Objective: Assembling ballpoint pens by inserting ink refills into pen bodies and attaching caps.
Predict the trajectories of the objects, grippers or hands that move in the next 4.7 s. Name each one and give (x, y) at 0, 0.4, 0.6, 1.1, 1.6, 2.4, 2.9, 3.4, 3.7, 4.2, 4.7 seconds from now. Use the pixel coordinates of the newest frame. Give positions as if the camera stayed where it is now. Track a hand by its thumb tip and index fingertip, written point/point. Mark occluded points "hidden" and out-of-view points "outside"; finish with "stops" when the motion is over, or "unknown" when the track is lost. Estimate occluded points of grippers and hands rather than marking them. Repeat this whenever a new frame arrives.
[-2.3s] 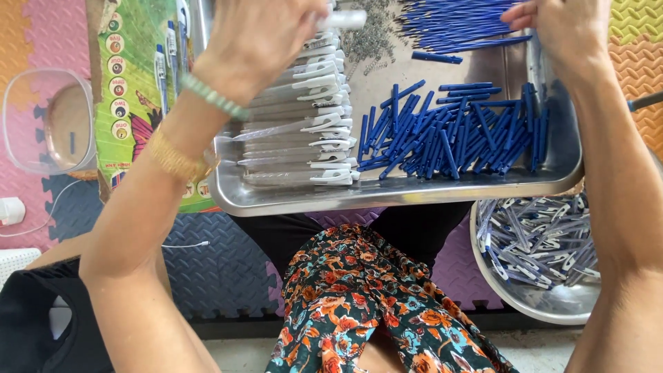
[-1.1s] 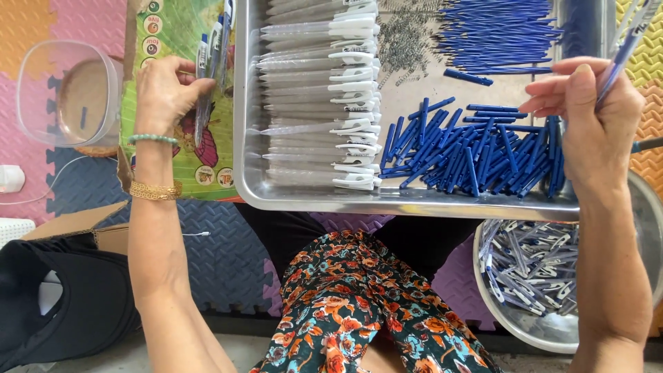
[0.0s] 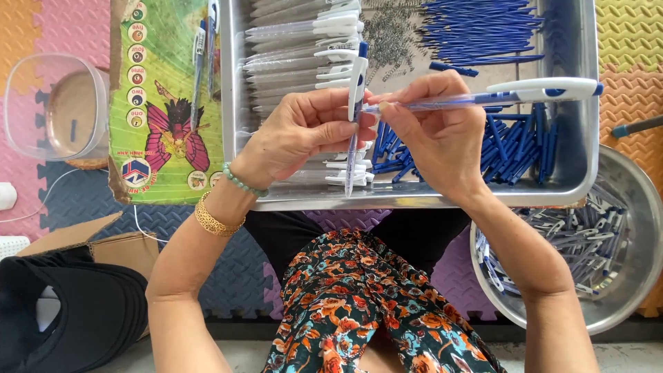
blue and white ballpoint pen: (487, 97) (483, 95) (483, 95) (416, 225) (473, 60) (494, 71) (476, 36) (505, 60) (520, 71) (539, 87) (573, 15)
clear pen with white clip: (354, 119) (358, 122) (360, 122) (368, 130) (380, 162) (355, 196) (372, 156) (388, 18) hidden hidden hidden
thin blue ink refill: hidden hidden hidden hidden hidden (406, 115) (425, 87) hidden hidden hidden hidden
left hand: (351, 131)/(369, 95) (355, 134)/(371, 97) (358, 136)/(372, 99) (367, 142)/(380, 106) (373, 171)/(400, 125) (356, 196)/(389, 133) (369, 153)/(408, 104) (346, 46)/(362, 35) (351, 38)/(360, 35) (319, 108)/(332, 88) (192, 62)/(183, 39)
right hand: (385, 113)/(406, 97) (386, 111)/(405, 98) (386, 112)/(407, 101) (374, 149)/(379, 146) (418, 100)/(405, 101) (488, 99)/(489, 116) (445, 58)/(436, 69) outside/(527, 42) outside/(529, 29) (546, 4)/(535, 26) (541, 11)/(527, 13)

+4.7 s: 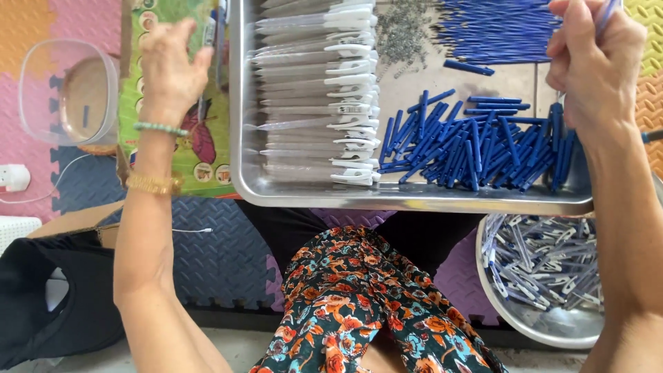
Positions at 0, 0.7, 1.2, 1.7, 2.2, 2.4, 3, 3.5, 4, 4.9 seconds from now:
blue and white ballpoint pen: (606, 15) (605, 51) (534, 111) (513, 116) (507, 161) (418, 225) (500, 68) (571, 35) (497, 85) (512, 74)
clear pen with white clip: (205, 60) (184, 57) (346, 114) (380, 131) (382, 137) (383, 138) (388, 169) (385, 204) (370, 171) (347, 63)
blue pen plunger tube: hidden hidden hidden hidden hidden hidden (427, 103) (494, 67) hidden hidden
left hand: (206, 51)/(197, 28) (193, 60)/(186, 39) (338, 123)/(358, 80) (373, 145)/(393, 105) (381, 151)/(396, 107) (382, 148)/(398, 108) (385, 175)/(415, 121) (384, 203)/(422, 136) (376, 170)/(416, 110) (367, 51)/(371, 65)
right hand: (571, 9)/(556, 11) (597, 42)/(546, 82) (420, 133)/(442, 110) (406, 127)/(428, 111) (396, 134)/(416, 129) (390, 159)/(390, 149) (432, 101)/(419, 99) (537, 27)/(525, 48) (465, 114)/(457, 117) (474, 97)/(459, 96)

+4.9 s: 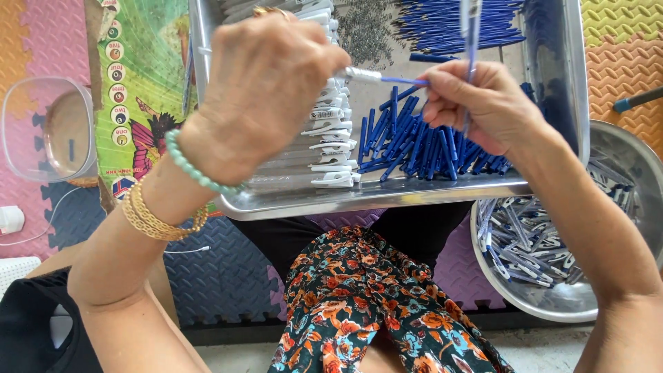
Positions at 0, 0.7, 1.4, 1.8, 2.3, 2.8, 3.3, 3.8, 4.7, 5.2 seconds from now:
blue and white ballpoint pen: (471, 52) (496, 22) (492, 22) (531, 90) (542, 78) (552, 101) (493, 75) (492, 85) (472, 28) (425, 18)
clear pen with white clip: (295, 63) (289, 36) hidden hidden hidden hidden hidden hidden hidden hidden
clear pen with white clip: (187, 75) (187, 75) (187, 75) (182, 63) (184, 70) (180, 75) (340, 95) (350, 107) (365, 133) (359, 149)
blue pen plunger tube: hidden hidden hidden hidden hidden hidden (351, 20) (363, 30) (404, 59) (426, 53)
left hand: (319, 48)/(326, 62) (294, 16)/(294, 41) (259, 86)/(268, 61) (192, 94)/(179, 65) (194, 87)/(195, 73) (202, 97)/(187, 57) (342, 128)/(355, 80) (356, 137)/(360, 82) (368, 153)/(382, 102) (365, 163)/(378, 99)
right hand: (438, 80)/(424, 81) (467, 26)/(474, 46) (480, 37)/(476, 16) (498, 88)/(494, 74) (496, 82)/(493, 73) (544, 91)/(504, 101) (376, 107)/(396, 84) (378, 102)/(402, 84) (414, 60)/(392, 52) (395, 59)/(385, 85)

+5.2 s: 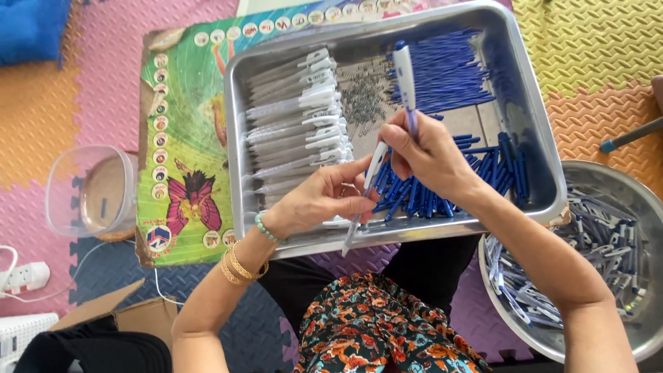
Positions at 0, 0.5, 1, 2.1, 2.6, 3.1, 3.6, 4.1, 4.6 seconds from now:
blue and white ballpoint pen: (408, 95) (401, 104) (504, 55) (454, 99) (504, 63) (496, 48) (484, 49) (496, 86) (539, 132)
clear pen with white clip: (365, 195) (361, 202) (356, 230) (354, 221) (344, 216) (341, 100) (310, 72) (288, 80) hidden
blue pen plunger tube: (412, 119) (429, 113) (445, 108) hidden hidden hidden hidden hidden hidden
thin blue ink refill: hidden hidden (407, 149) (406, 138) (430, 103) (435, 66) (432, 81) stops
left hand: (371, 207)/(380, 155) (367, 212)/(377, 160) (362, 237)/(386, 171) (360, 226)/(382, 158) (351, 217)/(381, 157) (343, 97)/(352, 99) (329, 63)/(336, 60) (275, 94)/(295, 76) (227, 143)/(222, 118)
right hand: (388, 125)/(383, 144) (386, 132)/(382, 155) (466, 71)/(463, 91) (431, 128)/(405, 118) (465, 61)/(462, 68) (471, 36)/(465, 42) (474, 63)/(474, 52) (474, 101)/(474, 88) (528, 125)/(499, 134)

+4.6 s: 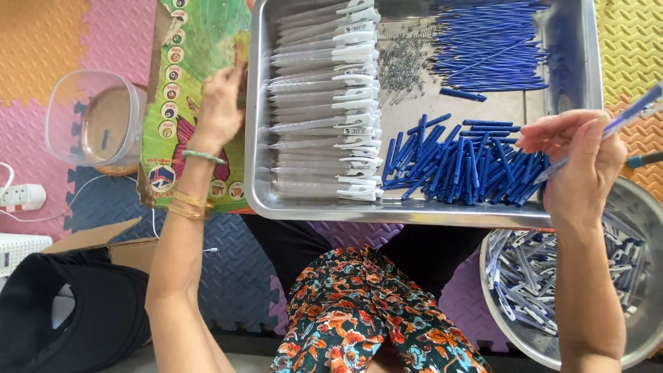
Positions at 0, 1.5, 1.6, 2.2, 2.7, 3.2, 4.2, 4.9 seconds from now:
blue and white ballpoint pen: (606, 131) hidden hidden hidden hidden hidden hidden (194, 132)
bunch of blue and white pens: hidden (547, 236) (548, 232) (568, 229) (559, 242) (620, 270) (343, 135) (216, 183)
right hand: (598, 121)/(555, 127) (531, 227)/(537, 243) (518, 227)/(546, 219) (520, 213)/(556, 206) (532, 234)/(539, 249) (587, 267)/(596, 261) (336, 195)/(329, 163) (212, 164)/(203, 133)

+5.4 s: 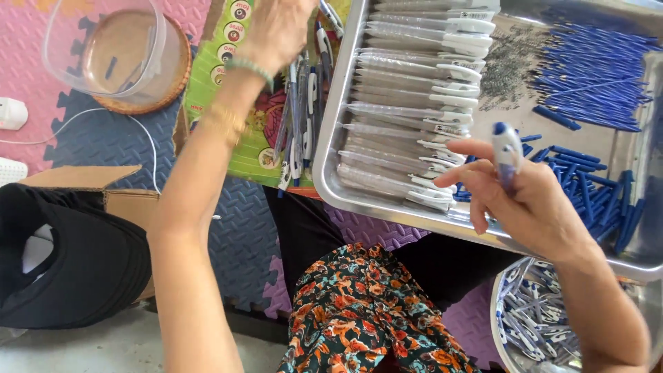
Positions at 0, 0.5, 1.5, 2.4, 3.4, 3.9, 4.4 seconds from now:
blue and white ballpoint pen: (506, 157) (624, 201) (587, 224) (588, 232) (571, 152) (579, 126) (522, 155)
clear pen with white clip: (329, 16) (361, 67) (438, 194) (443, 195) (441, 208) (437, 236) (438, 209)
blue pen plunger tube: hidden hidden (502, 140) (478, 142) (488, 165) (504, 182) hidden
right hand: (468, 187)/(450, 159) (603, 192)/(554, 211) (501, 206)/(523, 196) (485, 205)/(522, 201) (505, 175)/(489, 156) (534, 153)/(528, 174) (517, 174)/(519, 177)

